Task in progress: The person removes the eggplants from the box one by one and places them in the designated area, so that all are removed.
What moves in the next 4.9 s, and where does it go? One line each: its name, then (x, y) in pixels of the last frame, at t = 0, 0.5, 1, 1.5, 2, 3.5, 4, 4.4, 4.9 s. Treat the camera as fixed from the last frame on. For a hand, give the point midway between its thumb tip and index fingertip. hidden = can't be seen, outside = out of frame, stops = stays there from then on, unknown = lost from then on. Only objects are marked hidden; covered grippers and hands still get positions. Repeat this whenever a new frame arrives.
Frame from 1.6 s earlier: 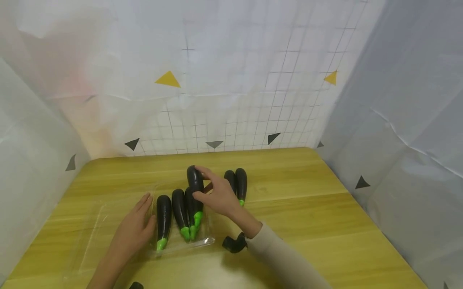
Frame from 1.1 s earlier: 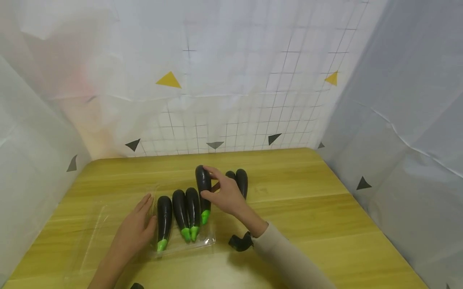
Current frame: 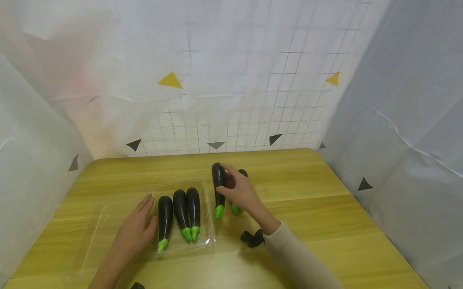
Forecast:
dark purple eggplant with green stem: (219, 189) (225, 187) (232, 185) (237, 183) (242, 182) (251, 182) (253, 183) (254, 186) (254, 188)
right hand: (223, 176) (229, 174) (236, 172) (241, 170) (246, 170) (256, 169) (259, 171) (259, 173) (258, 175)

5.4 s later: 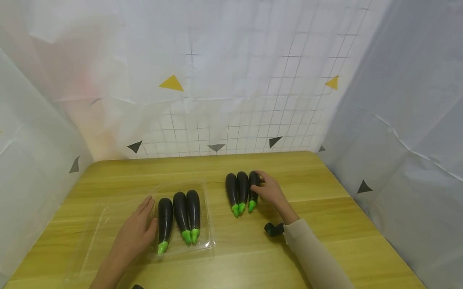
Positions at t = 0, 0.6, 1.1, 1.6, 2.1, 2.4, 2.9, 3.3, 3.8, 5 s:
right hand: (258, 178) (258, 179) (259, 178) (261, 177) (261, 175) (259, 173) (255, 172) (247, 170) (237, 172) (205, 185)

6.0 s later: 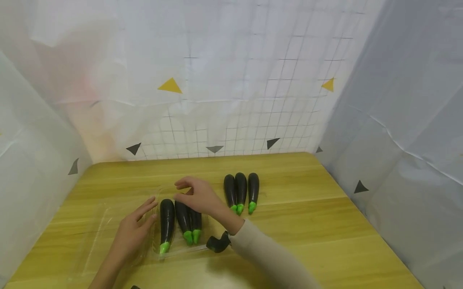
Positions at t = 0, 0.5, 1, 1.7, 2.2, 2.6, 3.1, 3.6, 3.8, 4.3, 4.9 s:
right hand: (178, 191) (171, 195) (169, 201) (176, 200) (179, 202) (180, 202) (180, 203) (179, 204) (178, 203) (179, 196) (183, 191)

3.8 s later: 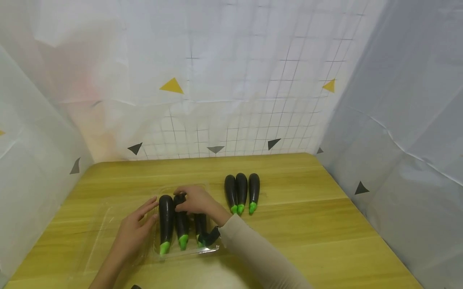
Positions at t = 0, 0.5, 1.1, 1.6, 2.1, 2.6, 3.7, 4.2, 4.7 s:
dark purple eggplant with green stem: (182, 220) (181, 216) (184, 212) (186, 209) (187, 207) (192, 205) (210, 199) (215, 196) (219, 196)
right hand: (179, 202) (180, 196) (184, 191) (188, 188) (191, 186) (194, 183) (211, 178) (217, 176) (222, 175)

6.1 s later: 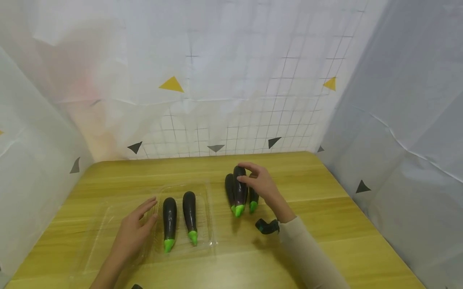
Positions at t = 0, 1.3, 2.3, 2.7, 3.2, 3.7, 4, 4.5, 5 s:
dark purple eggplant with green stem: (240, 190) (253, 187) (264, 188) (266, 191) (264, 192) (264, 193) (265, 193) (265, 194) (264, 199)
right hand: (243, 170) (257, 167) (268, 169) (270, 174) stops

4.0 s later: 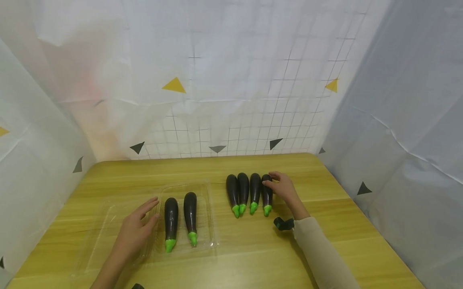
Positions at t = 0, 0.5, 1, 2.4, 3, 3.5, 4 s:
right hand: (271, 177) (272, 179) (273, 177) (267, 167) (257, 170) (252, 171) (241, 172)

